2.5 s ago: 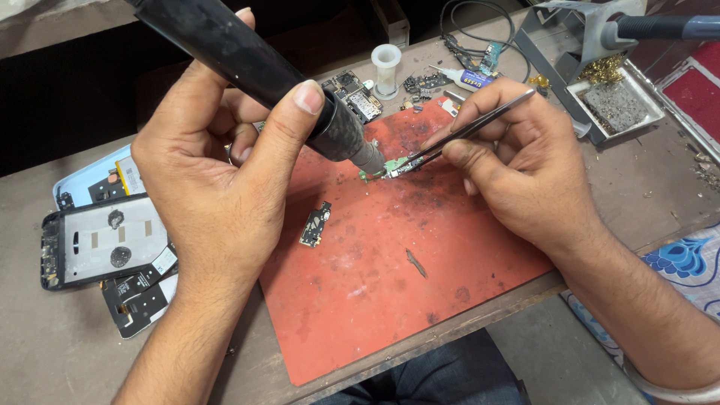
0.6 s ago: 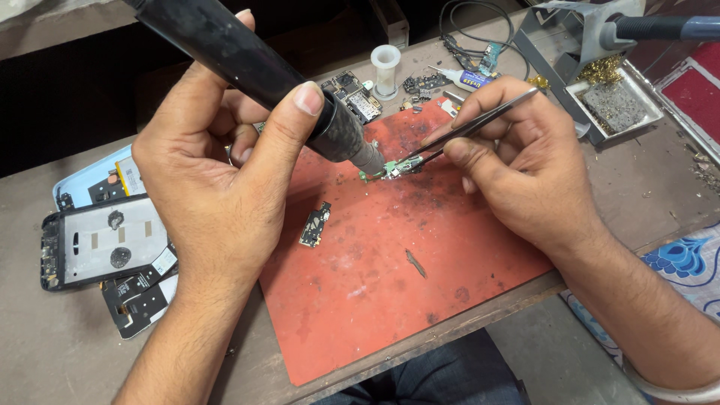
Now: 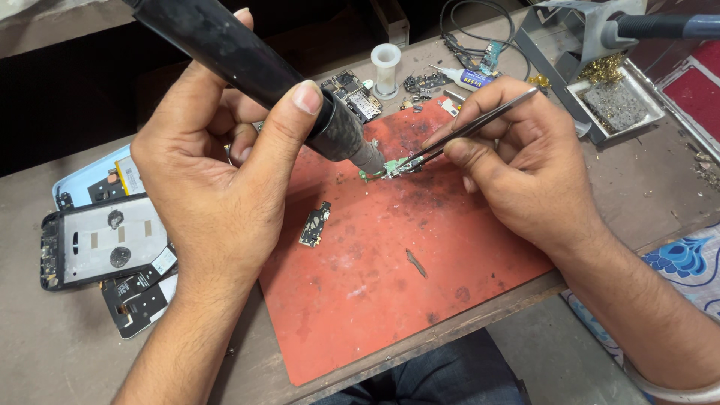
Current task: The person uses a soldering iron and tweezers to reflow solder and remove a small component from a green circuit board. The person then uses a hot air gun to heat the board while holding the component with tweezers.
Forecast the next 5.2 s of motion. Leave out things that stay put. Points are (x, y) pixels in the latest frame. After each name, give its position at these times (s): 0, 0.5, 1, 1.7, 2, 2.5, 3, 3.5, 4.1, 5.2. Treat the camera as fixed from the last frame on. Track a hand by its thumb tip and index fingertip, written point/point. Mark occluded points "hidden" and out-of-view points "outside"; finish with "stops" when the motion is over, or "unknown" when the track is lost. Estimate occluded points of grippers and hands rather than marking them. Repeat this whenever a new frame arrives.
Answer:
black hot air gun: (259, 73) (259, 73) (259, 73) (253, 68) (247, 63) (245, 64) (257, 70) (255, 71) (245, 64) (252, 71)
metal tweezers: (467, 127) (469, 126) (466, 129) (485, 113) (487, 108) (490, 103) (475, 117) (475, 117) (457, 135) (454, 138)
small silver component: (394, 172) (394, 172) (396, 173) (406, 146) (413, 139) stops
left hand: (308, 93)/(255, 23) (308, 94)/(254, 21) (308, 94)/(255, 23) (304, 89)/(245, 16) (297, 85)/(239, 9) (295, 86)/(237, 12) (307, 92)/(250, 22) (304, 90)/(249, 21) (291, 81)/(238, 19) (300, 87)/(246, 20)
right hand: (455, 144)/(464, 122) (455, 142)/(466, 118) (454, 146)/(463, 122) (467, 121)/(483, 105) (469, 118)/(486, 100) (470, 115)/(489, 94) (460, 130)/(472, 109) (463, 130)/(472, 110) (448, 151)/(447, 136) (446, 152)/(448, 141)

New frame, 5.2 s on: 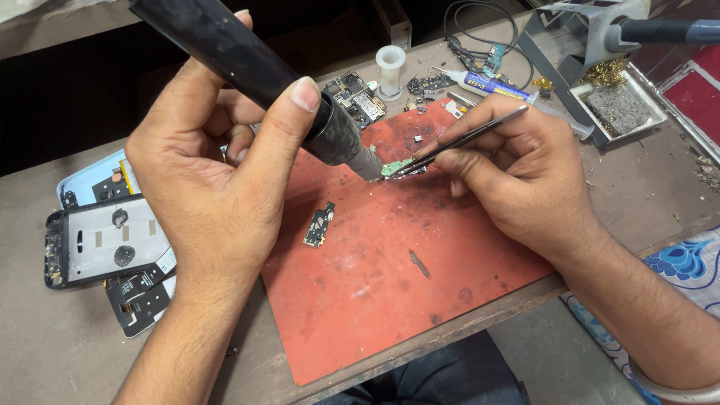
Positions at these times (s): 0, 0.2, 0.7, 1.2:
metal tweezers: (457, 142) (457, 142) (474, 124) (470, 120)
right hand: (449, 155)/(452, 145) (449, 155)/(451, 146) (460, 135)/(466, 123) (455, 129)/(462, 118)

